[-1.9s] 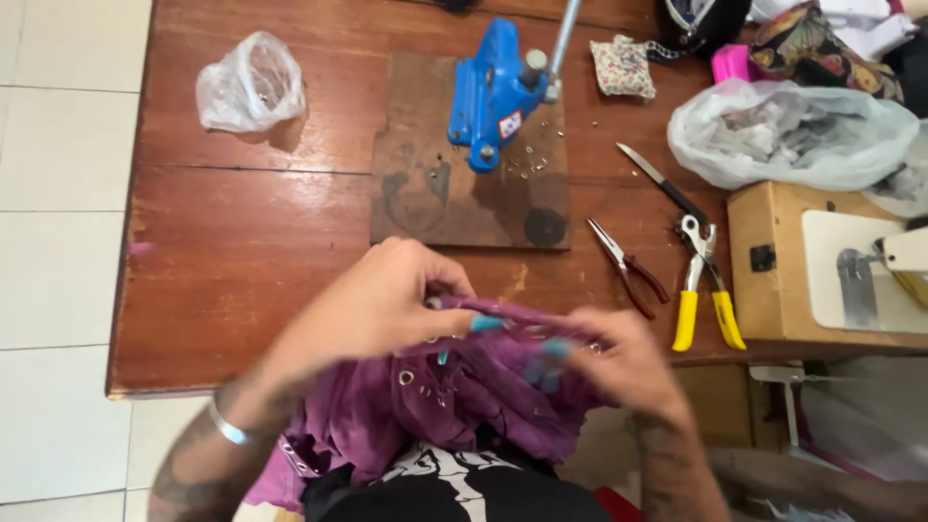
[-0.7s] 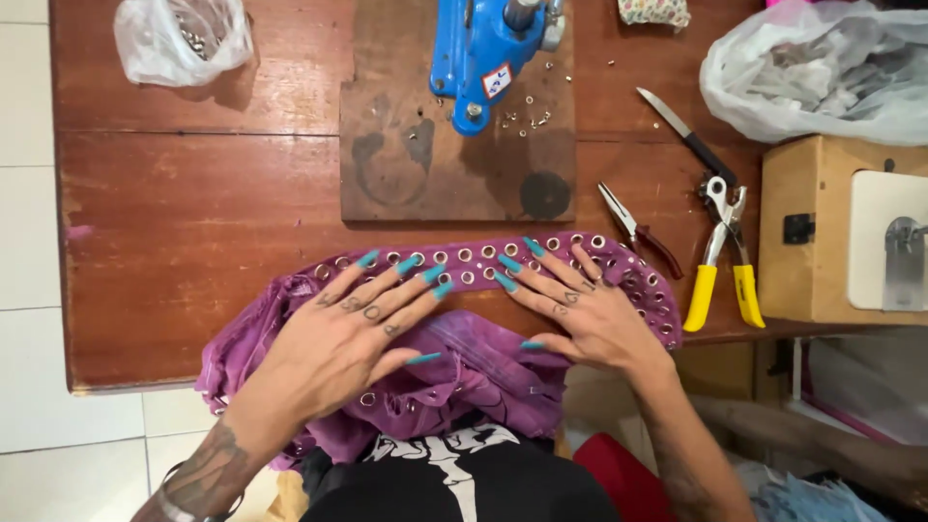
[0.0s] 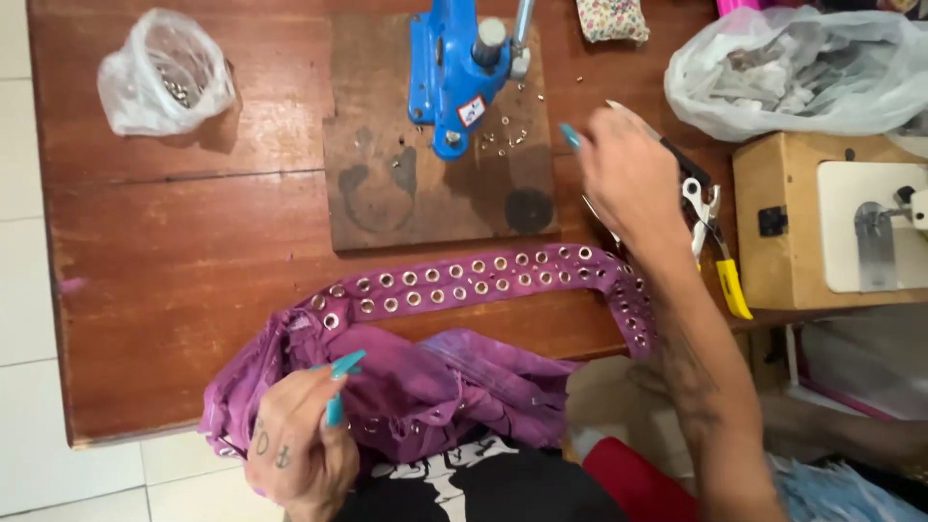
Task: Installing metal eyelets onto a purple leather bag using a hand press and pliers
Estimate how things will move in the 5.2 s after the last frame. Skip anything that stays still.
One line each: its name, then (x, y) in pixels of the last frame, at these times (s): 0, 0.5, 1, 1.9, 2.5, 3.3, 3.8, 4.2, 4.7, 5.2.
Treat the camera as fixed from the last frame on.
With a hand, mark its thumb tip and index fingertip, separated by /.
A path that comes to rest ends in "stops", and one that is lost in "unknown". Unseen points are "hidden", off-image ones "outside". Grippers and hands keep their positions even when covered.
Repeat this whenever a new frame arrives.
red-handled needle-nose pliers: (606, 226) (606, 226) hidden hidden hidden (637, 218) (511, 322) (485, 320) (495, 318) (608, 307)
small metal eyelet: hidden hidden hidden hidden hidden hidden hidden hidden (439, 277) (575, 251)
left hand: (329, 407)/(338, 384) (341, 409)/(344, 394) (349, 418)/(351, 402) (477, 208)/(495, 214) (474, 182)/(484, 192) (394, 217)/(413, 210) (408, 237)/(430, 234) (419, 267)/(431, 258) (431, 271)/(437, 264) (350, 232)/(355, 210)
right hand: (575, 143)/(592, 151) (518, 129)/(529, 134) (507, 141)/(519, 133) (502, 212)/(503, 201) (502, 195)/(503, 182) (614, 228)/(656, 230) (489, 349)/(502, 353) (474, 345)/(483, 332) (487, 341)/(529, 363) (588, 317)/(618, 352)

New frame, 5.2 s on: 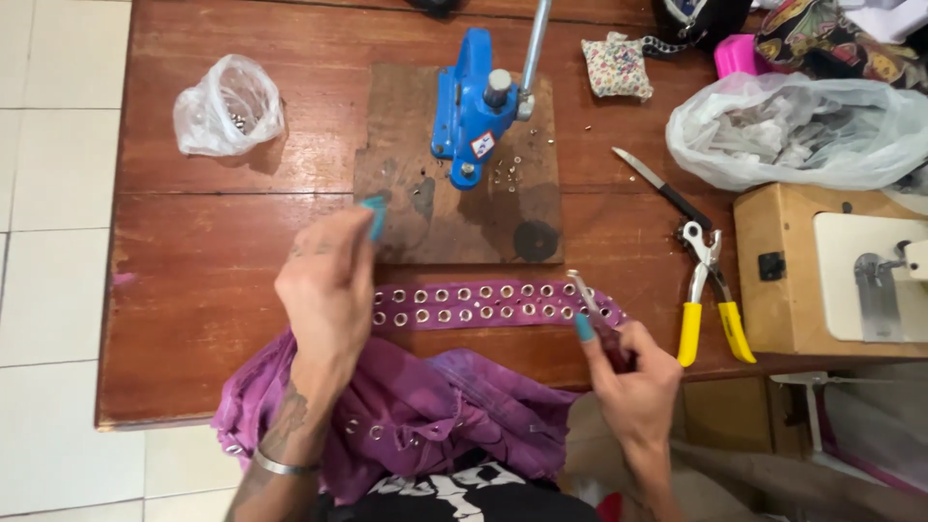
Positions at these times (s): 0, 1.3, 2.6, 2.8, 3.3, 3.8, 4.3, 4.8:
purple bag with eyelet strap: (413, 399) (413, 399) (413, 399) (413, 399) (413, 399) (402, 418) (387, 411) (385, 407)
red-handled needle-nose pliers: (603, 328) (653, 345) (582, 340) (598, 338) (599, 338) (507, 254) (485, 290) (498, 305)
small metal eyelet: (573, 273) (626, 290) (521, 294) (553, 284) (545, 304) (456, 289) hidden hidden
left hand: (370, 238)/(377, 218) (532, 243)/(522, 186) (453, 272)/(454, 254) (426, 237)/(430, 233) (429, 288)/(429, 269) (435, 343)/(433, 303) (424, 368)/(420, 307) (429, 373)/(436, 335)
right hand: (583, 335)/(611, 370) (627, 341)/(652, 380) (576, 350)/(603, 363) (583, 344)/(620, 372) (592, 350)/(621, 365) (516, 250)/(520, 235) (501, 292)/(513, 265) (510, 321)/(531, 282)

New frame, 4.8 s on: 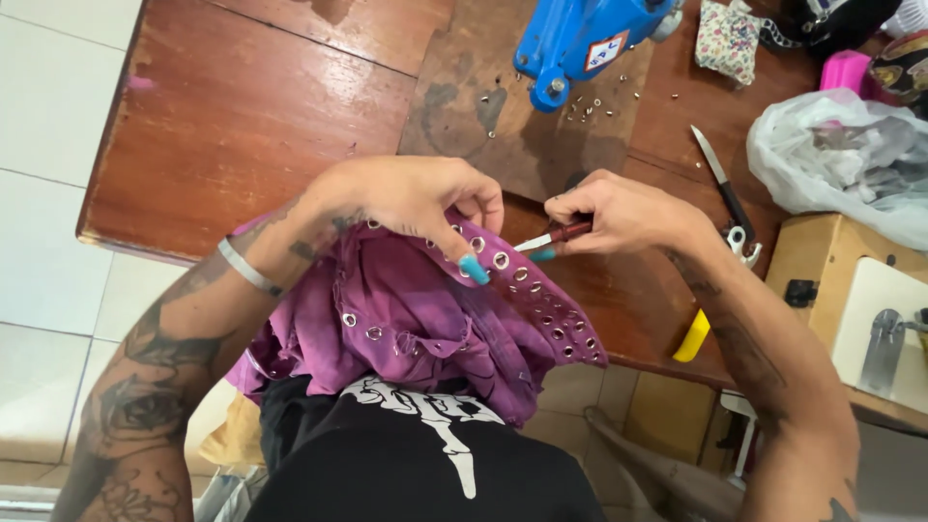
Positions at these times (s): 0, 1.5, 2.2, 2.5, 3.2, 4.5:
purple bag with eyelet strap: (406, 304) (429, 316) (429, 318) (416, 317) (424, 318) (423, 329)
red-handled needle-nose pliers: (560, 235) (637, 233) (672, 266) (664, 245) stops
left hand: (471, 280)/(485, 246) (523, 285)/(524, 276) (482, 225)/(474, 229) (472, 219)/(468, 219) (493, 228)/(489, 220) (513, 243)/(521, 228)
right hand: (552, 261)/(590, 227) (590, 258)/(600, 247) (655, 274)/(675, 294) (555, 191)/(573, 169) (549, 216)/(545, 210) (528, 280)/(532, 265)

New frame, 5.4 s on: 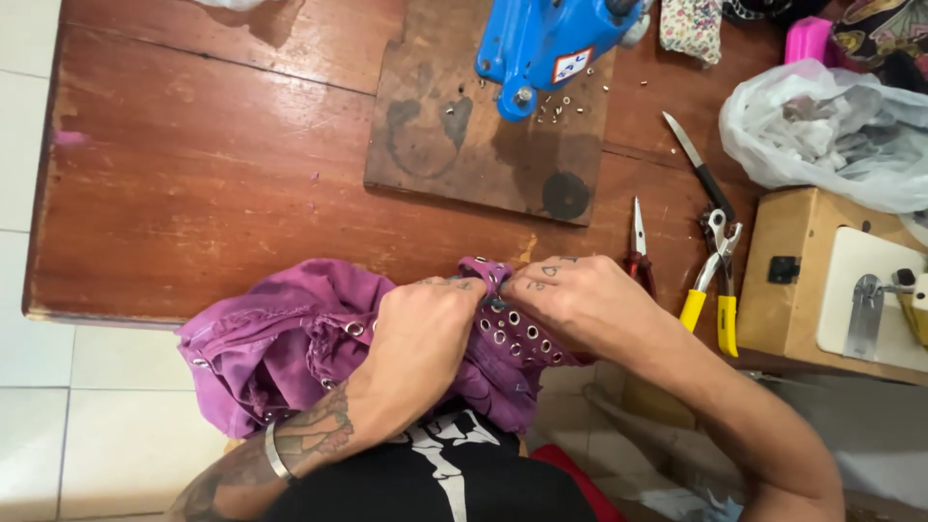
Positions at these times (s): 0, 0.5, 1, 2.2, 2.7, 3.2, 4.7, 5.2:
purple bag with eyelet strap: (348, 348) (348, 348) (350, 349) (402, 368) (429, 351) (413, 314) (403, 310) (397, 308)
blue hand press with metal lever: (551, 41) (551, 41) (551, 41) (551, 41) (551, 41) (551, 41) hidden outside
left hand: (463, 306)/(476, 308) (469, 316)/(473, 315) (466, 316)/(477, 311) (510, 317)/(516, 322) (477, 207)/(458, 233) (480, 49)/(464, 78) (508, 113)/(522, 94) (502, 114)/(507, 101)
right hand: (519, 291)/(513, 297) (519, 294)/(516, 300) (510, 299)/(501, 297) (544, 295)/(537, 264) (581, 190)/(581, 213) (577, 93)/(581, 105) unknown

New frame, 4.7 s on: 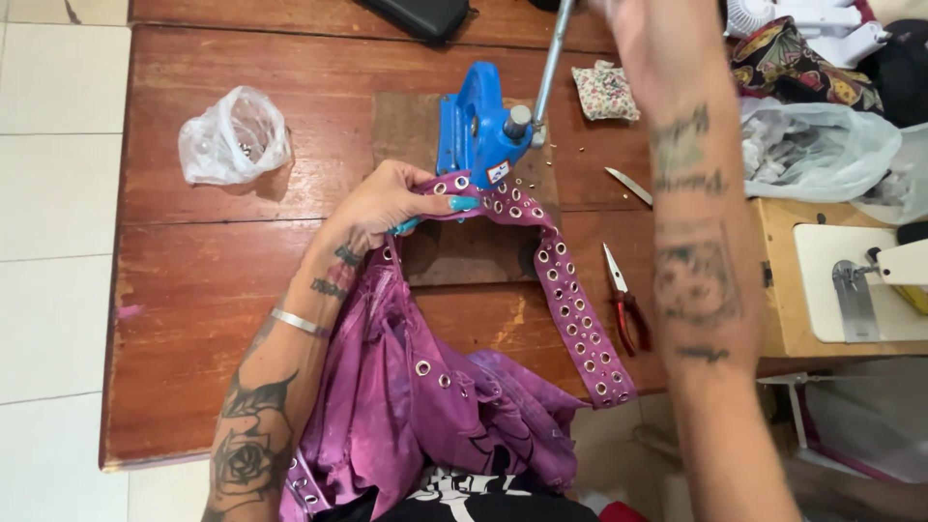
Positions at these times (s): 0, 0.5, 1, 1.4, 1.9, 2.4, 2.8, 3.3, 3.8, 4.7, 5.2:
purple bag with eyelet strap: (413, 391) (414, 386) (419, 395) (415, 389) (424, 387) (437, 408) (444, 429) (479, 483) (452, 414) stops
blue hand press with metal lever: hidden (444, 160) (452, 161) (483, 134) stops
left hand: (462, 211)/(470, 192) (458, 211)/(461, 200) (464, 210)/(466, 201) (458, 213)/(467, 198) (472, 204)/(473, 196) (471, 331)/(452, 331) (412, 386)/(416, 347) outside (437, 318)/(416, 298) (466, 323)/(483, 328) (470, 327)/(486, 330)

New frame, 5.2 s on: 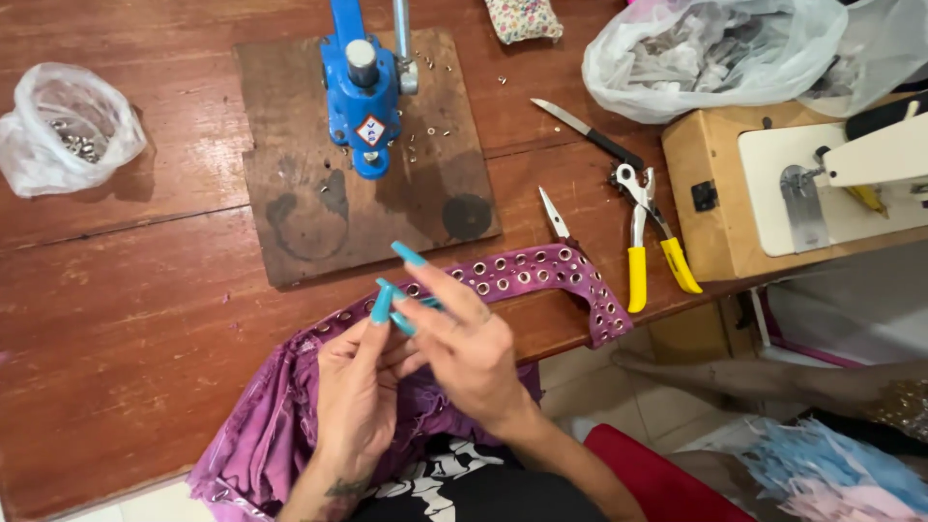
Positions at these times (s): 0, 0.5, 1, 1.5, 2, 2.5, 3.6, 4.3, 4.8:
red-handled needle-nose pliers: (563, 235) (563, 235) (557, 226) (681, 185) (483, 368) (471, 385) (473, 372) (487, 368) (518, 369)
small metal eyelet: hidden hidden hidden hidden (333, 288) hidden (402, 318) (406, 324) (441, 325)
left hand: (384, 317)/(406, 315) (379, 305)/(395, 304) (326, 300)/(332, 277) (334, 312)/(324, 282) (340, 318)/(334, 292) (362, 327)/(363, 303) (389, 316)/(391, 293) (391, 322)/(395, 301) (379, 312)/(386, 280)
right hand: (417, 320)/(404, 293) (416, 307)/(438, 265) (551, 233)/(574, 240) (699, 142)/(671, 139) (475, 397)/(509, 357) (465, 408)/(492, 415) (471, 393)/(523, 402) (482, 395)/(550, 395) (515, 393)/(538, 362)

